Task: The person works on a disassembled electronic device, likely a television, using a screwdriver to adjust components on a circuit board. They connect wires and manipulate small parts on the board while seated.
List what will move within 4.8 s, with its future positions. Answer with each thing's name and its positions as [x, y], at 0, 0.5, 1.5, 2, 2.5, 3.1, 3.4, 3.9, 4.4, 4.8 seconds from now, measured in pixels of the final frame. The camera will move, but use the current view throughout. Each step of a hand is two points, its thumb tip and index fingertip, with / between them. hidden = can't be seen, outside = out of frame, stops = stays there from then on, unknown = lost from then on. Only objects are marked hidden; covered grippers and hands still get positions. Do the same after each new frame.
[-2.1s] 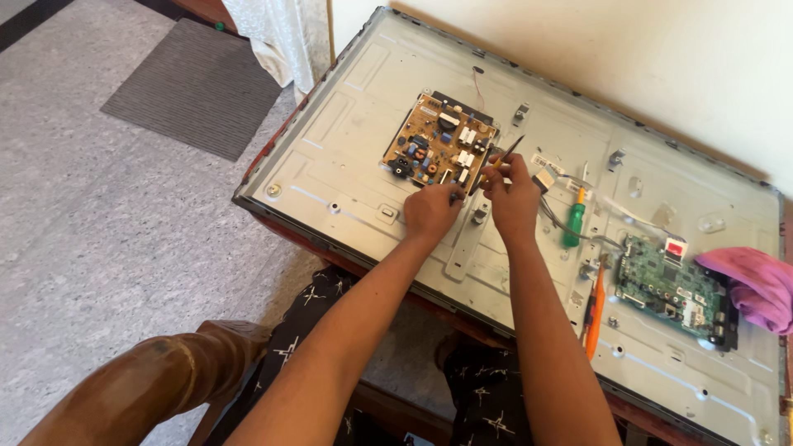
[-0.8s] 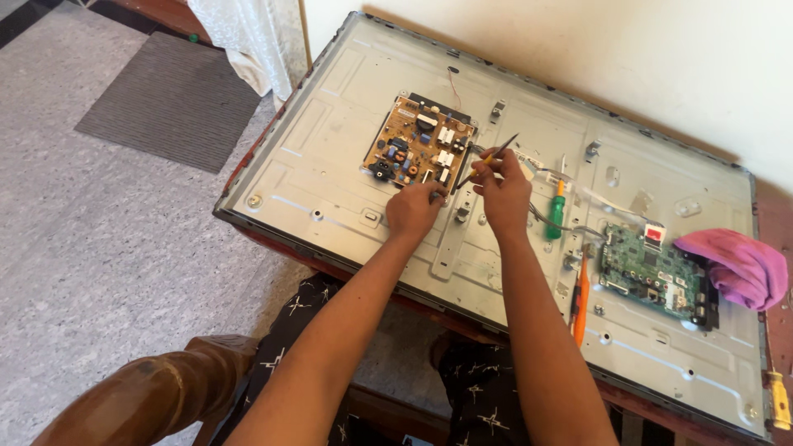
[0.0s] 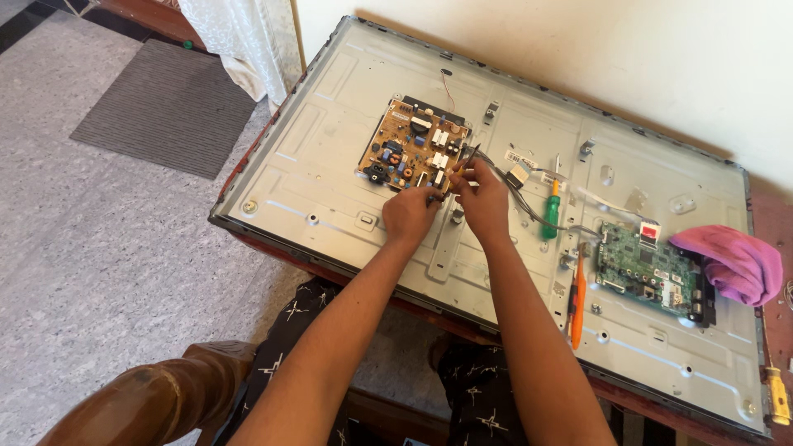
left hand: [440, 203]/[439, 196] [441, 204]/[439, 195] [440, 204]/[438, 197] [440, 204]/[437, 198] [440, 204]/[438, 197] [436, 188]/[438, 182] [452, 162]/[452, 150] [460, 168]/[462, 148] [466, 163]/[468, 145] [469, 165]/[461, 157]

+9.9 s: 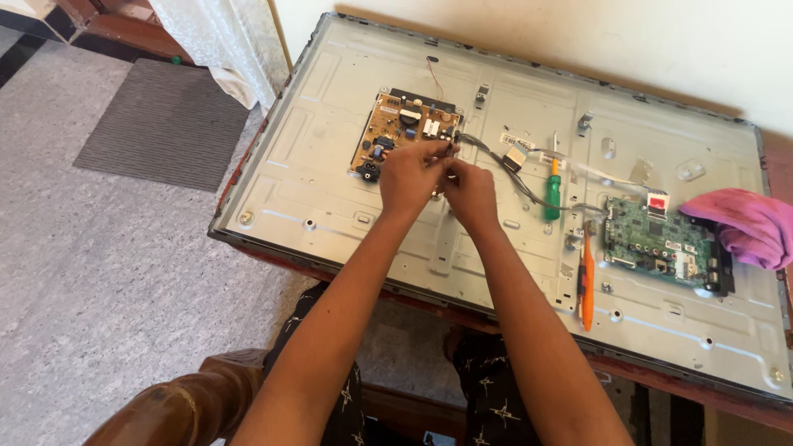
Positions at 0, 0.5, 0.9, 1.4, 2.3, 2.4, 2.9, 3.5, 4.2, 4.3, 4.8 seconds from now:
thin screwdriver with yellow grip: [447, 168] [447, 165] [445, 166] [448, 166] [614, 200] [635, 228] [637, 267] [624, 264] [603, 191] [513, 179] [424, 153]
left hand: [452, 156]/[452, 142] [449, 157]/[450, 145] [446, 157]/[443, 144] [451, 161]/[445, 154] [492, 165]/[488, 160] [489, 171]/[485, 167] [476, 173]/[476, 168] [471, 173]/[469, 166] [467, 179]/[467, 164] [458, 182]/[459, 158] [403, 151]/[401, 139]
right hand: [441, 179]/[440, 170] [443, 175]/[437, 167] [441, 176]/[439, 168] [438, 176]/[450, 171] [594, 200]/[609, 205] [611, 229]/[632, 241] [612, 283]/[620, 275] [606, 282]/[613, 276] [579, 189]/[580, 189] [508, 166]/[506, 169] [412, 149]/[409, 151]

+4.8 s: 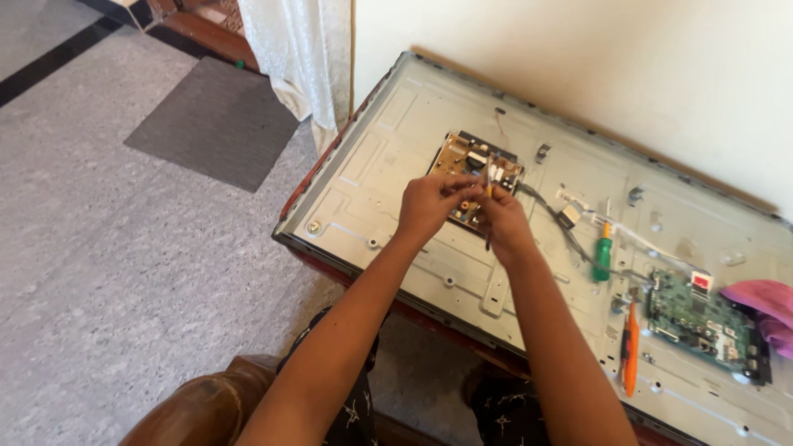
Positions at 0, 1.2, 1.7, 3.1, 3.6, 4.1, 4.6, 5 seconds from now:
thin screwdriver with yellow grip: [488, 197] [477, 192] [479, 195] [469, 189] [466, 190] stops
left hand: [476, 193]/[474, 180] [442, 198]/[441, 192] [440, 208]/[443, 207] [430, 207]/[448, 188] [434, 206]/[451, 187] [435, 204]/[452, 186] [456, 185]/[466, 174] [475, 184]/[472, 170]

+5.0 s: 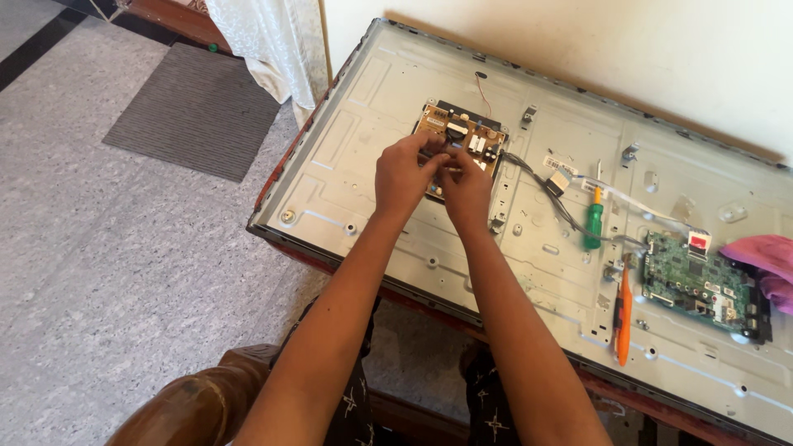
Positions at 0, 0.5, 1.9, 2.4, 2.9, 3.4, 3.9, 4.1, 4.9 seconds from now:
left hand: [446, 155]/[442, 141] [443, 153]/[439, 140] [443, 152]/[440, 137] [444, 146]/[437, 131] [443, 146]/[435, 128] [441, 143]/[434, 127] [437, 137]/[429, 121] stops
right hand: [439, 165]/[443, 150] [433, 172]/[439, 154] [434, 170]/[437, 154] [437, 180]/[437, 165] [430, 187]/[432, 174] [433, 186]/[434, 178] [427, 202]/[425, 196] [437, 197]/[429, 192] [432, 181]/[433, 180]

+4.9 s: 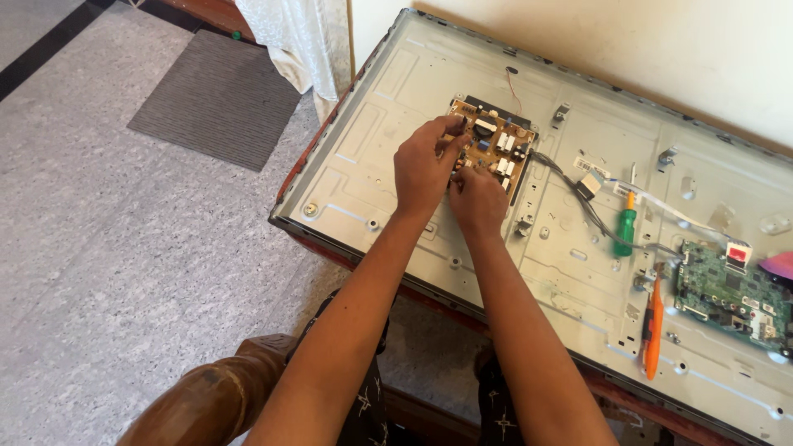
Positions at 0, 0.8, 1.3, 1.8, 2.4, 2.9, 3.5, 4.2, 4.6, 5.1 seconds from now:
left hand: [467, 135]/[459, 118] [467, 137]/[459, 120] [468, 137]/[461, 119] [467, 136]/[460, 119] [466, 135]/[458, 118] [468, 137]/[460, 118] [470, 142]/[463, 125] stops

